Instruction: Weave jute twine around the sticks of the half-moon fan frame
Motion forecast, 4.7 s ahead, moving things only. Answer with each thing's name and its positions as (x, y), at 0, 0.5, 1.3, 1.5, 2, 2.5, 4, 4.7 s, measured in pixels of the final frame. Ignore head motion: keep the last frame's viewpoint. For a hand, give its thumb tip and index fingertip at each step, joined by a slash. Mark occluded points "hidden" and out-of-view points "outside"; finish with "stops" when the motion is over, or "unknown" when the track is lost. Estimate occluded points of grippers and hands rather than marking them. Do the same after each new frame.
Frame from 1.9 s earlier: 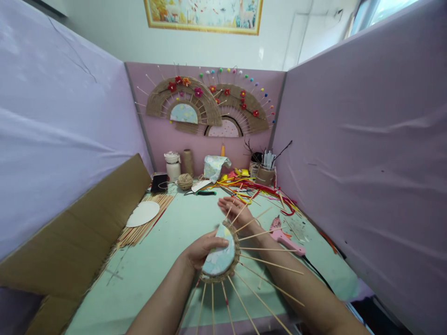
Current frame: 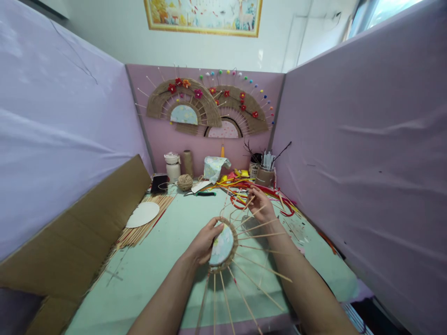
half-moon fan frame with wooden sticks: (225, 245) (217, 232) (210, 228) (211, 230) (209, 229) (218, 241) (212, 230) (208, 229)
strand of jute twine: (246, 205) (245, 210) (233, 207) (237, 211) (240, 208) (249, 207) (223, 216) (222, 219)
left hand: (227, 224)/(226, 222) (212, 213)/(206, 208) (203, 209)/(196, 202) (204, 211)/(200, 204) (202, 210)/(199, 204) (219, 221)/(217, 212) (205, 211)/(202, 206) (201, 210)/(198, 206)
right hand: (252, 190)/(253, 187) (247, 197)/(247, 195) (235, 210)/(232, 210) (236, 203)/(236, 204) (242, 197)/(243, 195) (252, 189)/(253, 185) (219, 224)/(215, 210) (219, 222)/(215, 216)

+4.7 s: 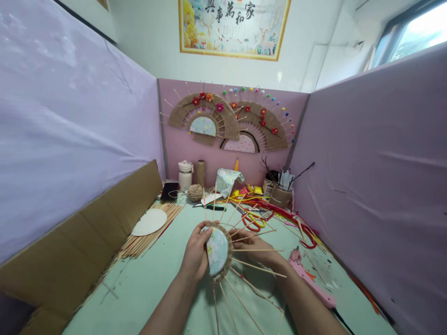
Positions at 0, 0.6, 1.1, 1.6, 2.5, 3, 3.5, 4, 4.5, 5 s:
half-moon fan frame with wooden sticks: (220, 251) (221, 252) (222, 252) (224, 253) (225, 250) (226, 263) (221, 253) (216, 249) (216, 247) (220, 248)
strand of jute twine: (236, 242) (240, 237) (257, 250) (254, 242) (244, 231) (261, 234) (258, 237) (249, 229) (258, 249) (259, 251)
left hand: (215, 227)/(211, 222) (216, 228)/(212, 223) (216, 231)/(215, 228) (218, 231)/(218, 224) (218, 232)/(217, 228) (227, 243)/(230, 237) (218, 236)/(221, 228) (212, 231)/(213, 222) (211, 229)/(212, 219) (219, 237)/(219, 225)
right hand: (233, 245)/(228, 236) (237, 231)/(236, 234) (225, 239)/(226, 242) (229, 234)/(230, 241) (245, 219)/(247, 231) (264, 210)/(265, 217) (260, 214)/(262, 221) (252, 219)/(254, 225) (230, 239)/(232, 240) (230, 240)/(231, 242)

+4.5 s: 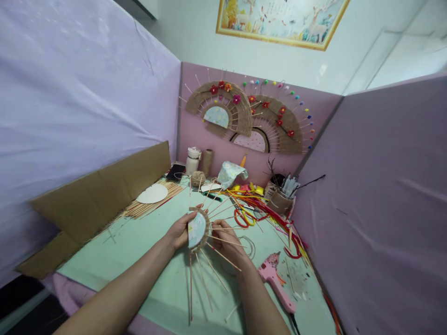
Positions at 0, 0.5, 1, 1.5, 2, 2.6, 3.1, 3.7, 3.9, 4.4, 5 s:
half-moon fan frame with wooden sticks: (199, 229) (201, 230) (199, 231) (197, 228) (198, 228) (191, 219) (189, 217) (194, 221) (192, 220) (188, 215) (200, 214)
strand of jute twine: (234, 240) (233, 242) (233, 241) (229, 230) (237, 238) (215, 237) (221, 230) (231, 234) (232, 234) (208, 243) (217, 229)
left hand: (198, 212)/(202, 204) (202, 221)/(206, 211) (202, 223)/(207, 217) (201, 219)/(205, 213) (201, 221)/(205, 216) (190, 208)/(193, 203) (188, 207)/(193, 200) (194, 212)/(200, 209) (193, 210)/(198, 208) (186, 206)/(192, 202) (201, 203)/(207, 200)
right hand: (210, 225)/(213, 227) (210, 225)/(212, 228) (211, 227)/(212, 230) (230, 216)/(235, 226) (248, 212)/(251, 219) (212, 236)/(215, 242) (218, 225)/(221, 232) (240, 213)/(242, 221) (240, 214)/(244, 222) (206, 245)/(213, 251) (210, 228)/(212, 218)

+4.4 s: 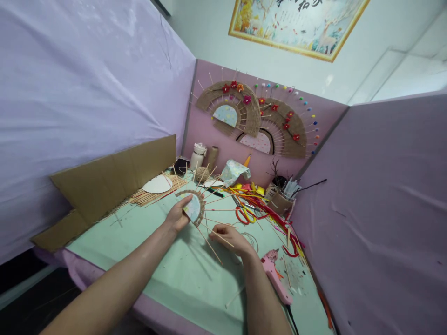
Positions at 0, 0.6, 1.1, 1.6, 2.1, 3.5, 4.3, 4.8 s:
half-moon fan frame with wooden sticks: (194, 206) (207, 205) (218, 204) (214, 204) (209, 198) (199, 192) stops
strand of jute twine: (212, 233) (223, 220) (230, 217) (229, 216) (225, 218) (232, 217) (219, 220) (223, 219)
left hand: (193, 196)/(199, 193) (208, 195)/(214, 192) (221, 203)/(223, 200) (218, 202)/(221, 201) (213, 196)/(217, 197) (203, 188)/(204, 187) (210, 196)/(209, 193) (208, 195)/(208, 191)
right hand: (211, 235)/(217, 241) (217, 218)/(218, 209) (226, 211)/(228, 211) (228, 211)/(230, 209) (224, 214)/(222, 212) (229, 213)/(230, 217) (218, 219)/(218, 224) (222, 217)/(222, 221)

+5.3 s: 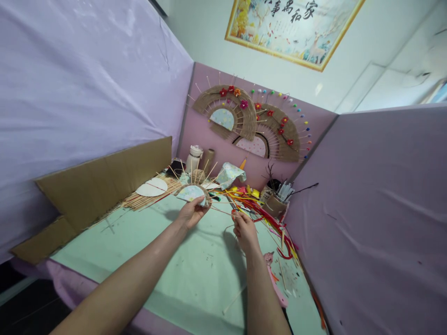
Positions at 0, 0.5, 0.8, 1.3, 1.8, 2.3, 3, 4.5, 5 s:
half-moon fan frame with wooden sticks: (194, 194) (185, 191) (192, 193) (204, 199) (209, 205) (197, 196) (204, 201) (203, 201) (210, 208)
strand of jute twine: (218, 221) (216, 220) (204, 229) (221, 224) (232, 224) (232, 220) (241, 222) (244, 223) (247, 221)
left hand: (204, 198)/(203, 192) (200, 193)/(195, 187) (203, 195)/(201, 191) (212, 204)/(211, 201) (216, 212)/(217, 208) (205, 201)/(207, 198) (210, 206)/(212, 204) (212, 208)/(214, 206) (216, 215)/(217, 211)

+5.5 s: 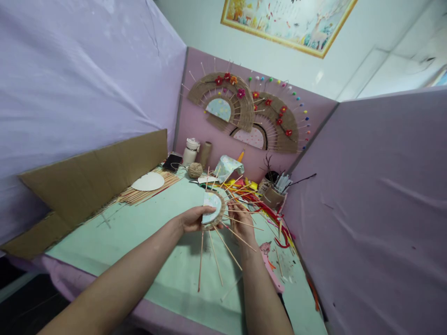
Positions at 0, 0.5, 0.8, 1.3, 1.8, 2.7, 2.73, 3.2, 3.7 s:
half-moon fan frame with wooden sticks: (213, 207) (214, 207) (212, 205) (206, 200) (209, 204) (213, 214) (213, 214) (211, 210) (209, 207)
strand of jute twine: (232, 208) (233, 208) (233, 204) (244, 212) (242, 213) (235, 208) (235, 208) (239, 210) hidden
left hand: (216, 211)/(221, 213) (216, 212)/(221, 209) (215, 209)/(220, 206) (210, 202)/(213, 200) (212, 209)/(216, 207) (216, 217)/(221, 217) (216, 217)/(221, 217) (215, 213)/(219, 211) (214, 209)/(217, 207)
right hand: (234, 206)/(237, 204) (239, 204)/(243, 202) (241, 203)/(244, 202) (255, 202)/(256, 203) (246, 204)/(250, 205) stops

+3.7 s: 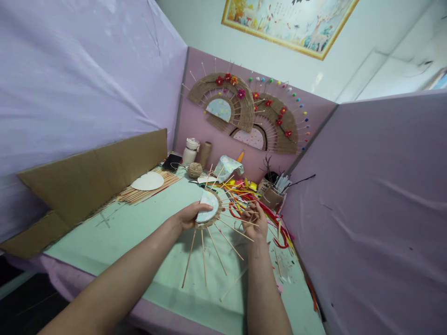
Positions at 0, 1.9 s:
left hand: (214, 209)/(216, 207) (209, 217)/(221, 213)

